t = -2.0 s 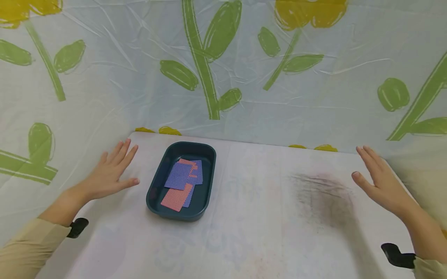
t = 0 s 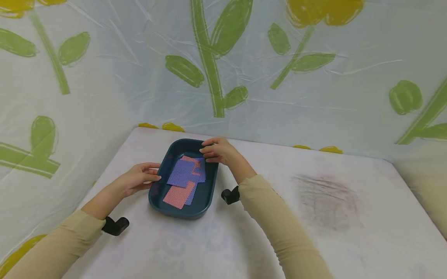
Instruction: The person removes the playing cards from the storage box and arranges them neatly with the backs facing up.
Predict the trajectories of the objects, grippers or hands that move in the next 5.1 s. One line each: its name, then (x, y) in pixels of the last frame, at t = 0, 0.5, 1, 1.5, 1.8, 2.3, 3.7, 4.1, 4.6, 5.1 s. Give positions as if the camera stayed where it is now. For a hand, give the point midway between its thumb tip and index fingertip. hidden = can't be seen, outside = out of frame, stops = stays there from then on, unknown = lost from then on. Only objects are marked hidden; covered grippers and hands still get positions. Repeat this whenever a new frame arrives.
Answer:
blue-backed playing card: (180, 174) (180, 174) (179, 173) (183, 171) (183, 171) (183, 172) (200, 150) (217, 143) (233, 146) (235, 149)
right hand: (208, 148) (196, 162) (196, 163) (199, 166) (199, 166) (195, 168) (213, 147) (231, 141) (248, 145) (250, 150)

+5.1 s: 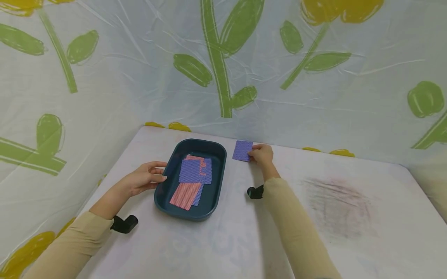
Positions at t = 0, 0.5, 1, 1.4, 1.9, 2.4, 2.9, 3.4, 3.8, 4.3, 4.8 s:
right hand: (258, 151) (259, 151) (249, 142) (231, 137) (210, 143) (205, 155) (202, 161) (202, 162) (203, 162) (202, 159) (201, 159)

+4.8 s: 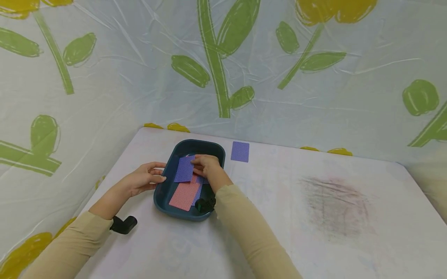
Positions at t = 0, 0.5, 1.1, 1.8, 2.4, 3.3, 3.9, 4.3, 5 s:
blue-backed playing card: (184, 169) (187, 166) (188, 161) (204, 153) (223, 149) (251, 153) (260, 156) stops
right hand: (200, 159) (202, 155) (203, 150) (217, 142) (238, 141) (267, 147) (276, 151) stops

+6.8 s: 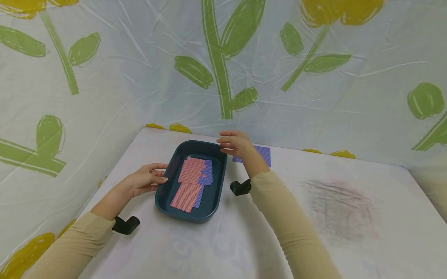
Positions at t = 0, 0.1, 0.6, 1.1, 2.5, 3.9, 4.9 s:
red-backed playing card: (191, 170) (191, 170) (191, 170) (191, 170) (187, 170) (193, 162) (200, 157)
right hand: (226, 137) (222, 138) (206, 146) (199, 160) (197, 165) (204, 153) (213, 150)

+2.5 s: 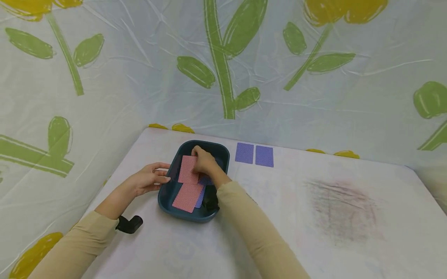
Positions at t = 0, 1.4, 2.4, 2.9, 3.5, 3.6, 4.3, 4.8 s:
red-backed playing card: (189, 170) (196, 162) (203, 158) (210, 157) (227, 154) (230, 154) (246, 154) (257, 153)
right hand: (199, 165) (206, 154) (215, 150) (224, 149) (240, 146) (243, 147) (262, 149) (272, 148)

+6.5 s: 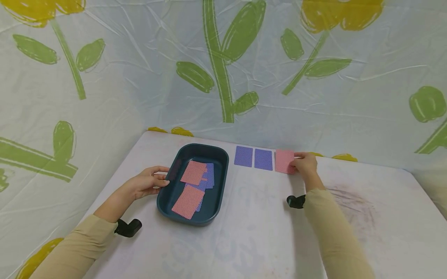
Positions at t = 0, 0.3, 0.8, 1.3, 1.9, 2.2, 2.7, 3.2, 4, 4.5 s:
right hand: (300, 159) (298, 159) (297, 160) (286, 154) (259, 146) (248, 144) (228, 145) (214, 148) (205, 164) (203, 172)

